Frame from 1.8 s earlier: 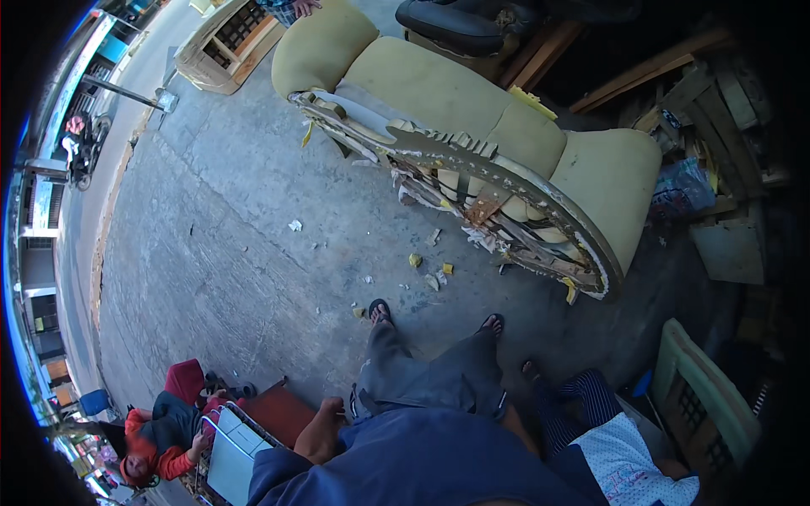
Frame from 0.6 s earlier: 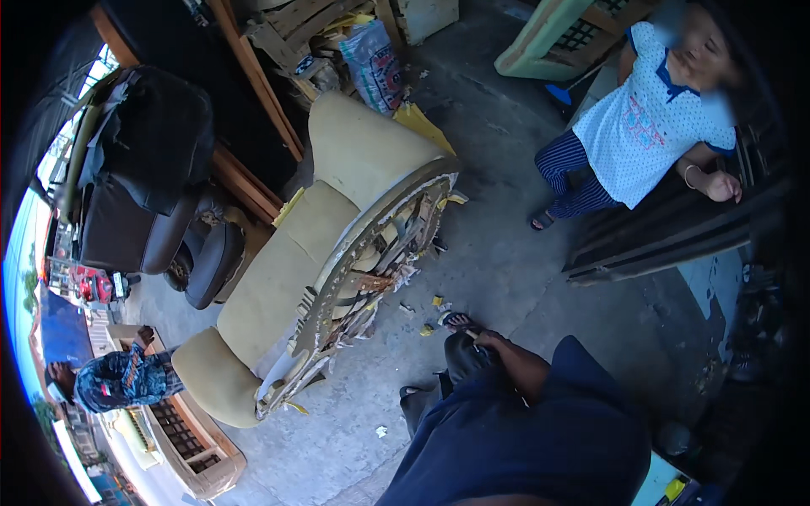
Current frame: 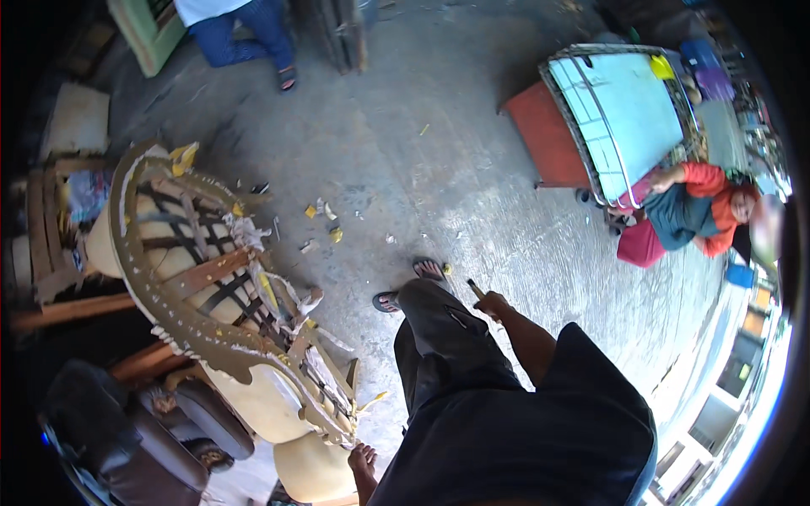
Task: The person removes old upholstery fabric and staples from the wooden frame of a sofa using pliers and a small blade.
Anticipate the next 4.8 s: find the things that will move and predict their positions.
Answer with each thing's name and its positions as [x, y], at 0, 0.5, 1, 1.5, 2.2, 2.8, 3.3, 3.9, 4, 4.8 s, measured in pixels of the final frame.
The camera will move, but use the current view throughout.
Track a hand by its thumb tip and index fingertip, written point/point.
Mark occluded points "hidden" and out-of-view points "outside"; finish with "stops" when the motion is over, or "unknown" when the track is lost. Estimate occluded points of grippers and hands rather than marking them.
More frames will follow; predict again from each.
pincer pliers with yellowish handles: [480, 295] [517, 330] [570, 318] [484, 339] [374, 292] [382, 314] [380, 313] [381, 310] [378, 314] [374, 340]
long wide strip of whitish fabric: hidden hidden hidden hidden [318, 366] [299, 367] [333, 382] [341, 388] [350, 399] [371, 395]
left hand: [358, 440]/[360, 438] [352, 368]/[353, 358] [447, 436]/[447, 437] [388, 454]/[388, 449] [350, 365]/[343, 365] [311, 341]/[305, 337] [318, 362]/[329, 363] [349, 368]/[360, 376] [361, 390]/[369, 399] [387, 390]/[391, 387]
right hand: [469, 302]/[480, 303] [503, 334]/[510, 336] [561, 318]/[562, 322] [488, 335]/[494, 327] [386, 285]/[384, 276] [385, 309]/[384, 304] [381, 308]/[385, 306] [377, 303]/[378, 297] [381, 305]/[380, 298] [368, 328]/[357, 318]

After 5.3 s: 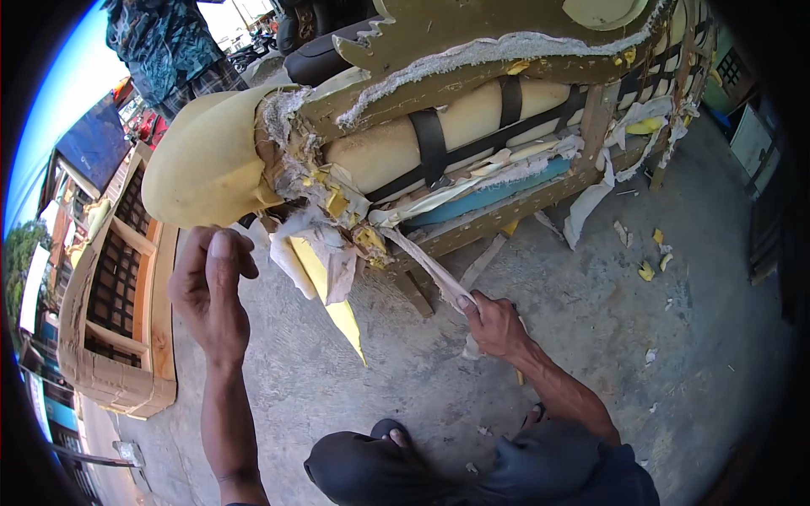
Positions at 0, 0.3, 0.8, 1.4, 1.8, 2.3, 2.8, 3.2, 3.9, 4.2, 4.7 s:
pincer pliers with yellowish handles: [519, 373] [519, 373] [513, 336] [466, 383] [468, 402] [457, 399] [408, 314] [414, 296] [392, 281] [388, 313] [379, 236]
long wide strip of whitish fabric: [440, 278] [590, 319] [559, 341] stops
left hand: [218, 230]/[243, 248] [287, 319]/[299, 335] [387, 243]/[379, 263] [354, 269]/[333, 263] [371, 299]/[366, 300] [361, 285]/[357, 289] [364, 264]/[356, 253] [388, 257]/[382, 264] [385, 263]/[380, 268] [393, 267]/[385, 273] [397, 269]/[391, 277]
right hand: [459, 295]/[466, 299] [598, 314]/[603, 311] [513, 356]/[533, 331] [520, 379]/[532, 356] [524, 397]/[540, 370] [526, 394]/[537, 375] [442, 322]/[438, 288] [421, 298]/[424, 247] [441, 296]/[441, 275] [406, 302]/[418, 274] [486, 233]/[468, 212]

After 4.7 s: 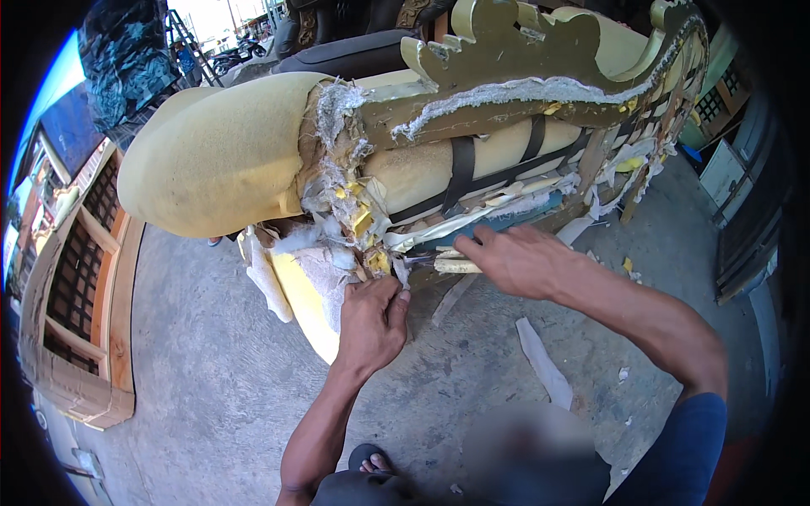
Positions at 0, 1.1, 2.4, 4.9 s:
pincer pliers with yellowish handles: [453, 262] [496, 420] [517, 432] [496, 440]
left hand: [403, 293]/[396, 301] [537, 343]/[523, 325] [495, 180]/[513, 196] [501, 198]/[496, 222]
right hand: [490, 262]/[474, 241] [489, 426]/[492, 433] [510, 422]/[507, 429] [486, 440]/[493, 430]

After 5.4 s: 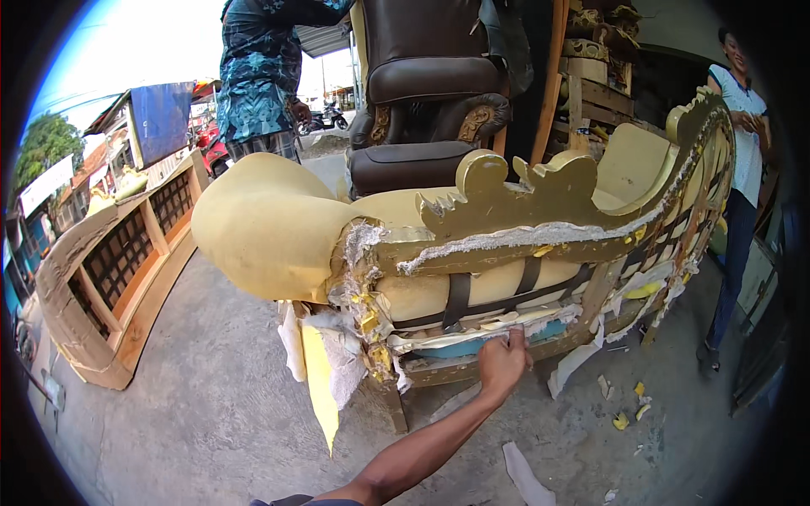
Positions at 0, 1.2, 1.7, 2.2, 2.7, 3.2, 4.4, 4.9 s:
slim cream utility knife: hidden hidden hidden [538, 453] [538, 453] hidden [617, 383] [596, 352]
left hand: [518, 321]/[524, 350] [516, 329]/[509, 349] [509, 323]/[506, 339] [528, 335]/[519, 348] [513, 328]/[509, 342] [521, 329]/[517, 342] [454, 105]/[452, 92] [455, 99]/[456, 96]
right hand: outside [563, 461]/[567, 443] [637, 432]/[641, 417] [591, 453]/[589, 444] [552, 477]/[568, 453] [523, 454]/[529, 445] [552, 374]/[540, 367] [544, 334]/[527, 334]

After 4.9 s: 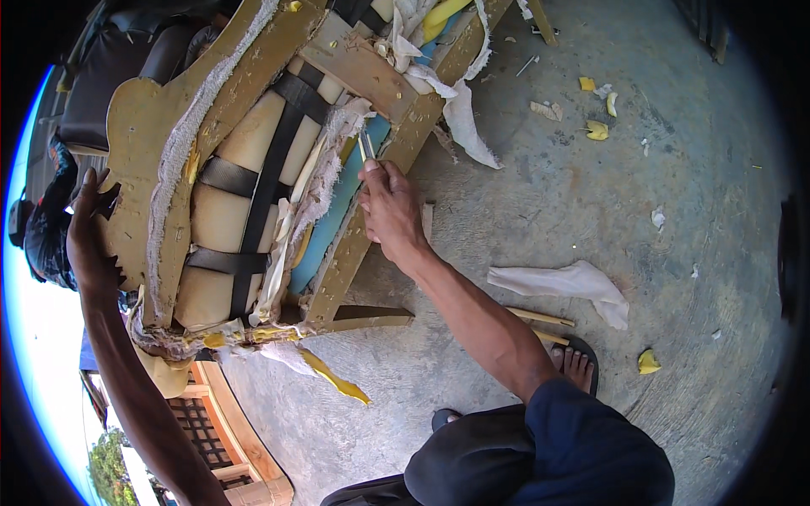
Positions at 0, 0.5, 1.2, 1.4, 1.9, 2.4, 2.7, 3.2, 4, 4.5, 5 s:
slim cream utility knife: [367, 154] [345, 164] [366, 168] [365, 159] [312, 267] [457, 152] [481, 136] [441, 145] [359, 167] [312, 279] [295, 329]
left hand: [86, 191]/[98, 166] [83, 182]/[109, 165] [113, 153]/[104, 160] [114, 153]/[101, 166] [107, 154]/[96, 166] [377, 152]/[395, 161] [351, 117]/[369, 118] [351, 128]/[374, 132] [296, 176]/[304, 166] [290, 174]/[304, 154] [287, 175]/[302, 159]
right hand: [373, 158]/[363, 173] [358, 166]/[357, 176] [359, 184]/[354, 203] [357, 180]/[357, 194] [312, 280]/[320, 286] [436, 183]/[424, 203] [461, 173]/[452, 195] [428, 179]/[420, 202] [351, 187]/[353, 206] [310, 294]/[321, 295] [298, 340]/[308, 335]

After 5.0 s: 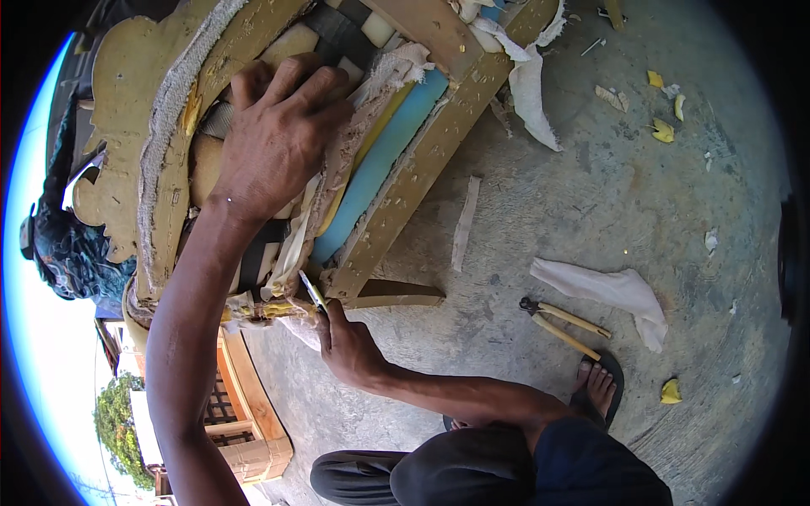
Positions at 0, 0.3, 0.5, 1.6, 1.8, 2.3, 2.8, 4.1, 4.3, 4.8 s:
slim cream utility knife: [316, 297] [347, 228] [315, 317] [395, 279] [431, 273] [477, 282] [475, 289] [355, 277] [344, 283] [334, 263]
left hand: [321, 122]/[343, 104] [332, 120]/[348, 99] [339, 115]/[357, 95] [316, 223]/[316, 214] [315, 293]/[335, 278] [313, 271]/[322, 260] [317, 260]/[341, 248] [317, 295]/[307, 286] [320, 296]/[310, 291] [319, 298]/[310, 293]
right hand: [317, 312]/[330, 307] [332, 255]/[343, 254] [317, 323]/[327, 313] [394, 297]/[405, 306] [431, 291]/[443, 296] [477, 306]/[491, 316] [477, 312]/[491, 320] [364, 293]/[382, 285] [353, 292]/[367, 275] [360, 245]/[355, 239]

